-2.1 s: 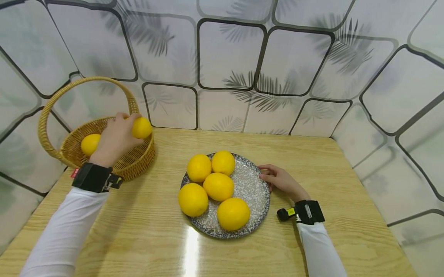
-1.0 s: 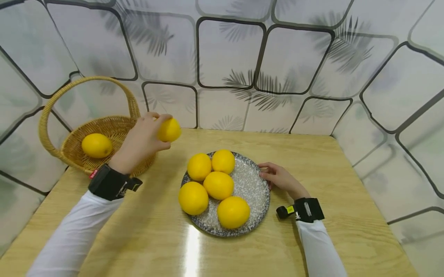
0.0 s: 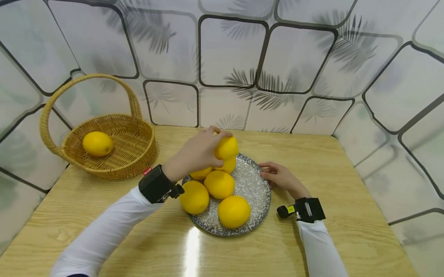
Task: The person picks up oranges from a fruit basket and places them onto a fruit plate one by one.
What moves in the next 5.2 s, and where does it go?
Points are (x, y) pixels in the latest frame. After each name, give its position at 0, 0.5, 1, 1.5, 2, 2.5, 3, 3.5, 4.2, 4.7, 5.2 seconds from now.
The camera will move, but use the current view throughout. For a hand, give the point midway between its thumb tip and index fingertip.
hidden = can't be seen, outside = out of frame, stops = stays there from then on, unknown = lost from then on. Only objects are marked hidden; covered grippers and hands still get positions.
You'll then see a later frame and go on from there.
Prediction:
yellow-orange citrus fruit: (226, 148) (241, 157) (254, 172) (253, 176) (251, 176) stops
left hand: (227, 149) (243, 158) (257, 172) (256, 175) (256, 176) (256, 175) (256, 174) (256, 172) (223, 143) (179, 128) (156, 127)

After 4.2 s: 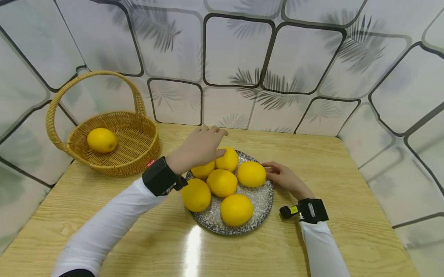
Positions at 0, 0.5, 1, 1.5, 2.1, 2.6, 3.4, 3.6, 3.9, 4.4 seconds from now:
yellow-orange citrus fruit: (102, 140) (102, 140) (102, 140) (102, 140) (102, 140) (103, 142) (104, 142) (105, 142) (107, 141) (111, 135)
left hand: (226, 143) (182, 127) (160, 125) (139, 124) (116, 124) (111, 135) (109, 137) (110, 137) (112, 136) (116, 130)

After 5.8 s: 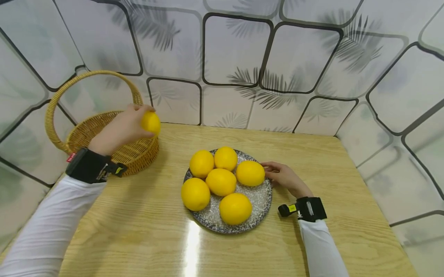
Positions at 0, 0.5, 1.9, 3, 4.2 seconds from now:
yellow-orange citrus fruit: (149, 123) (165, 128) (223, 162) (250, 184) hidden
left hand: (154, 123) (171, 128) (227, 166) (254, 183) unknown

